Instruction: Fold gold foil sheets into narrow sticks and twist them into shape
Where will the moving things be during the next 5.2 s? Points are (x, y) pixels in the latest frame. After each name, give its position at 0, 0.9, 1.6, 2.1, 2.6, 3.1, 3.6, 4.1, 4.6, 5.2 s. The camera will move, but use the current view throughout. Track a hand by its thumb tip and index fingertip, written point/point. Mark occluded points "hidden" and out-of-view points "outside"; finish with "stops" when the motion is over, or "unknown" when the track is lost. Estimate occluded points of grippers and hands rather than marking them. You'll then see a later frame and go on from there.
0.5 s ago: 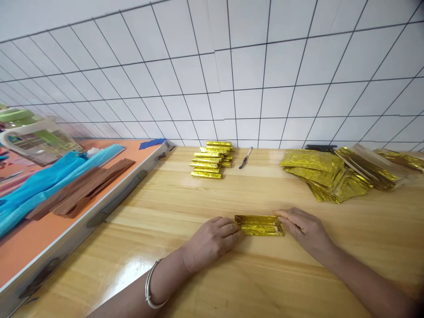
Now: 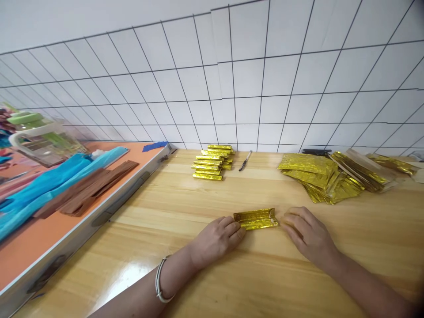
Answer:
left hand: (241, 238)/(245, 233) (239, 235)/(246, 230) (236, 223)/(237, 227) (236, 224)/(236, 226) (241, 232)/(246, 231) (246, 241)/(247, 239) (247, 241)/(250, 237) (247, 244)/(255, 232) stops
right hand: (286, 226)/(280, 220) (280, 226)/(275, 228) (276, 219)/(276, 224) (276, 218)/(278, 222) (275, 218)/(280, 221) (277, 220)/(275, 218) (277, 220)/(273, 217) (283, 224)/(277, 219) (278, 220)/(273, 220) (277, 219)/(271, 216)

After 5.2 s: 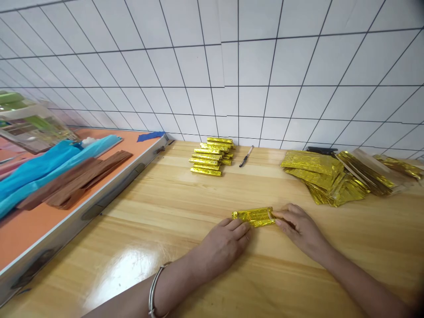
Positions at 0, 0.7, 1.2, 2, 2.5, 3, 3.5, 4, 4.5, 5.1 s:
folded gold foil sheet: (254, 217) (255, 218) (256, 219) (254, 227) (256, 226) (255, 218) (256, 218) (256, 217) stops
left hand: (246, 244)/(256, 233) (249, 248)/(259, 232) (245, 248)/(257, 234) (243, 233)/(245, 229) (252, 222)/(265, 222) (233, 215)/(242, 210) (235, 231)/(243, 226) (236, 222)/(239, 223) (238, 216)/(237, 220) (238, 220)/(238, 220)
right hand: (279, 221)/(272, 217) (280, 220)/(275, 218) (278, 241)/(263, 232) (263, 278)/(250, 271) (286, 228)/(273, 219) (281, 233)/(270, 217) (282, 229)/(270, 216) (282, 226)/(273, 217) (279, 216)/(275, 219) (279, 221)/(276, 218)

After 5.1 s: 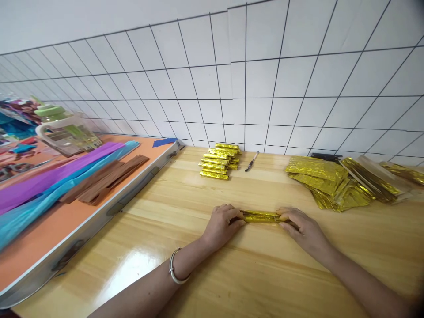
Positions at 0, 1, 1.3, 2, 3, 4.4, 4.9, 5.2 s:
left hand: (244, 221)/(244, 221) (242, 219)/(240, 219) (249, 229)/(254, 227) (245, 238)/(254, 227) (244, 236)/(251, 231) (242, 213)/(242, 217) (239, 212)/(245, 213) (236, 217)/(245, 218)
right hand: (283, 223)/(280, 221) (280, 218)/(285, 222) (282, 220)/(282, 221) (288, 233)/(271, 226) (285, 222)/(276, 220) (280, 212)/(280, 218) (281, 214)/(276, 217) (284, 218)/(276, 220)

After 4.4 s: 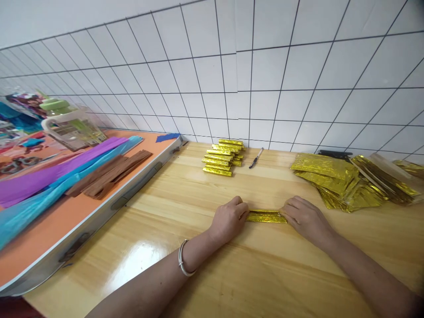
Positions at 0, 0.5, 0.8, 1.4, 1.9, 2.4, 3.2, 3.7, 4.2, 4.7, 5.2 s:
folded gold foil sheet: (266, 216) (266, 216) (266, 216) (266, 216) (265, 216) (267, 216) (266, 213) (266, 214) (266, 215) (272, 220) (279, 224)
left hand: (246, 211)/(246, 215) (243, 210)/(249, 211) (240, 215)/(249, 216) (247, 216)/(244, 220) (247, 220)/(246, 222) (250, 223)/(249, 226) (250, 211)/(247, 209) (248, 212)/(247, 214) (251, 214)/(250, 214) (260, 223)/(265, 220) (271, 227)/(272, 237)
right hand: (286, 211)/(285, 217) (287, 214)/(281, 216) (290, 217)/(281, 219) (289, 219)/(282, 217) (289, 219)/(286, 223) (289, 221)/(286, 225) (286, 211)/(285, 214) (285, 219)/(281, 215) (285, 220)/(281, 218) (286, 222)/(282, 221) (286, 225)/(281, 229)

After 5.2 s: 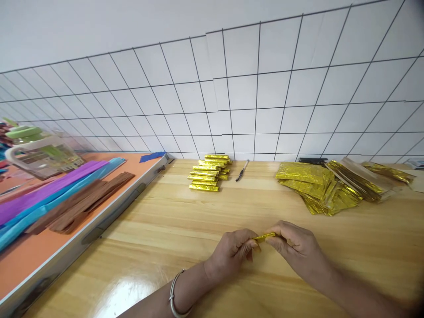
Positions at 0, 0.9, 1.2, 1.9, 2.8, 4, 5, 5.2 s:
folded gold foil sheet: (263, 237) (257, 238) (258, 243) (256, 235) (258, 227) (249, 235) (245, 248) (249, 247)
left hand: (256, 241)/(259, 252) (241, 241)/(249, 244) (245, 244)/(255, 246) (233, 238)/(246, 241) (237, 226)/(240, 227) (223, 211)/(219, 230) (234, 223)/(234, 236) (244, 230)/(243, 242)
right hand: (269, 237)/(266, 241) (277, 241)/(267, 247) (272, 243)/(267, 253) (270, 238)/(268, 244) (276, 228)/(279, 234) (274, 253)/(294, 276) (255, 267)/(270, 276) (256, 256)/(267, 268)

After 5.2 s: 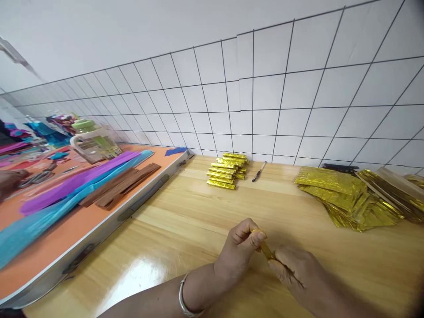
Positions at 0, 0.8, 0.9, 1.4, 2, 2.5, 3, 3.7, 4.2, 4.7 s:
folded gold foil sheet: (266, 249) (270, 235) (270, 237) (273, 244) (273, 244) (274, 237) (273, 232) (273, 227) (274, 230) (278, 246)
left hand: (263, 231)/(260, 243) (257, 227)/(253, 229) (260, 233)/(256, 233) (266, 251)/(265, 250) (261, 246)/(261, 248) (260, 236)/(263, 238) (256, 228)/(260, 230) (252, 223)/(252, 226) (256, 233)/(246, 234) (253, 241)/(234, 244)
right hand: (273, 261)/(283, 275) (286, 242)/(290, 251) (286, 243)/(289, 251) (288, 249)/(281, 260) (282, 247)/(286, 257) (287, 243)/(289, 252) (290, 239)/(289, 244) (295, 233)/(289, 232) (296, 234)/(298, 241) (305, 245)/(320, 266)

